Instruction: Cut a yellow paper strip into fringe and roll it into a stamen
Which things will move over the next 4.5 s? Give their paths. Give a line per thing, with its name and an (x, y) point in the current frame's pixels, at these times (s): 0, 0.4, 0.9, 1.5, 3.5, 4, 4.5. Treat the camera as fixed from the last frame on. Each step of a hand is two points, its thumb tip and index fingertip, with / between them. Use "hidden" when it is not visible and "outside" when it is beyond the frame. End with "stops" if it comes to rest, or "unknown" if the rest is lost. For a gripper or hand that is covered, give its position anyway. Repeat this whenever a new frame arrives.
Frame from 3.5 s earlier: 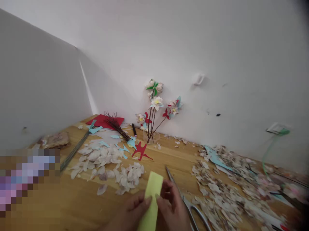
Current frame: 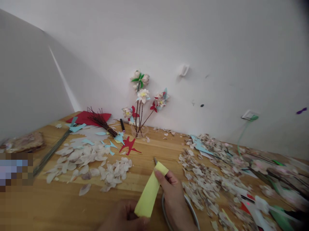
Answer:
yellow paper strip: (150, 191) (153, 189) (154, 195) (128, 190) (134, 206) (138, 209) (137, 209)
silver scissors: (173, 191) (173, 191) (173, 191) (167, 187) hidden hidden (184, 191)
left hand: (154, 219)/(144, 225) (149, 203)/(147, 223) (145, 220)/outside (134, 188)/(137, 191) (143, 207)/(144, 202) (143, 216)/(142, 216) (144, 209)/(141, 210)
right hand: (156, 171)/(154, 170) (157, 167)/(155, 168) (155, 170)/(152, 170) (162, 196)/(160, 186) unknown

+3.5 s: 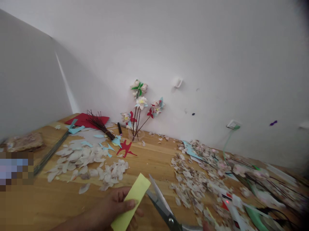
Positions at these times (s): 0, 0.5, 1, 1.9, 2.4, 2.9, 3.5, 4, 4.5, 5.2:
yellow paper strip: (132, 201) (135, 204) (134, 203) (129, 197) (130, 190) (125, 191) (127, 193) (133, 197) (136, 198) (138, 195)
yellow paper strip: hidden hidden hidden (141, 190) (131, 146) (129, 142) (126, 138) stops
silver scissors: hidden hidden (174, 190) (161, 188) stops
left hand: (139, 201)/(140, 199) (140, 209)/(138, 211) (140, 203)/(137, 205) (139, 200)/(136, 195) (132, 182)/(131, 197) (128, 178)/(131, 181) (134, 189)/(138, 182) (137, 201)/(144, 191) (142, 207)/(148, 200) (143, 200)/(141, 210)

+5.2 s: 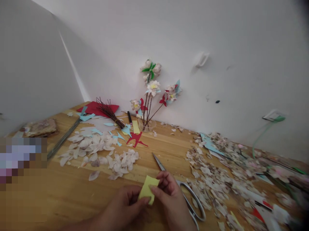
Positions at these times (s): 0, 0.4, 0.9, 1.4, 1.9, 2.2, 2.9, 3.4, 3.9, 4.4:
yellow paper strip: (148, 190) (152, 187) (153, 186) (152, 183) (151, 188) (152, 186) (150, 183) (148, 184) (147, 183) (152, 182)
left hand: (154, 197)/(151, 205) (152, 204)/(145, 186) (153, 211)/(151, 195) (156, 208)/(158, 199) (158, 206)/(156, 210) (154, 192)/(149, 213) (152, 191)/(148, 205) (155, 192)/(149, 200) (157, 197)/(149, 202) (152, 188)/(150, 200)
right hand: (151, 186)/(157, 179) (156, 179)/(158, 184) (154, 177)/(158, 183) (155, 177)/(157, 185) (153, 178)/(154, 185) (154, 176)/(156, 183) (154, 174)/(157, 183) (152, 176)/(157, 185) (152, 175)/(156, 184) (157, 172)/(160, 181)

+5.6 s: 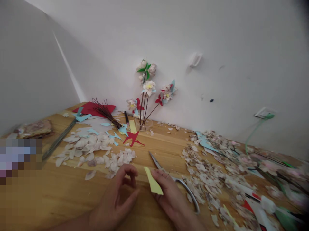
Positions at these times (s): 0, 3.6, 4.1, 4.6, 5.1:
yellow paper strip: (154, 182) (136, 175) (135, 174) (136, 189) (134, 184)
silver scissors: (171, 179) hidden (168, 185) (158, 159) (172, 169)
left hand: (140, 187)/(140, 178) (139, 179)/(142, 183) (139, 176)/(139, 174) (144, 188)/(144, 187) (140, 178)/(141, 180)

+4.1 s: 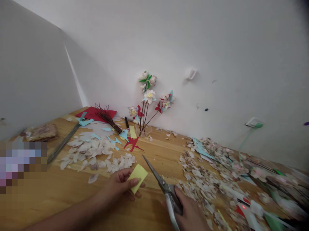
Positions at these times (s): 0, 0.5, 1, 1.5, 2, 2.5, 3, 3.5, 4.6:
yellow paper strip: (137, 178) (137, 192) (136, 187) (134, 180) (135, 184) (136, 185) (135, 185) stops
silver scissors: (167, 189) (158, 164) (170, 174) (163, 184) (159, 190) stops
left hand: (141, 179)/(140, 178) (145, 190)/(144, 190) (142, 181)/(142, 184) (139, 177)/(141, 183) (141, 182)/(144, 183) (141, 183)/(144, 185) (140, 182)/(144, 186) stops
right hand: (167, 202)/(167, 197) (144, 184)/(152, 178) (163, 184)/(167, 175) (169, 201)/(169, 183) (167, 212)/(165, 182) (167, 212)/(165, 183) (168, 207)/(163, 193) (167, 210)/(166, 196) (168, 211)/(168, 199)

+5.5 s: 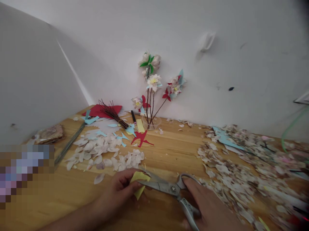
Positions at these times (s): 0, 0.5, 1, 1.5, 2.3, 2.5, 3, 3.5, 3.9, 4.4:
left hand: (146, 182)/(150, 182) (147, 187)/(151, 189) (147, 185)/(151, 190) (147, 183)/(151, 186) (147, 183)/(151, 185) (146, 184)/(151, 186) (146, 178)/(149, 182) (147, 184)/(150, 190) (147, 183)/(148, 191) (147, 183)/(152, 188)
right hand: (192, 218)/(181, 183) (186, 219)/(180, 195) (184, 222)/(183, 202) (178, 220)/(183, 202) (183, 221)/(186, 203) (183, 218)/(185, 202) (187, 217)/(182, 193) (185, 219)/(179, 191) (185, 219)/(184, 202) (181, 217)/(185, 200)

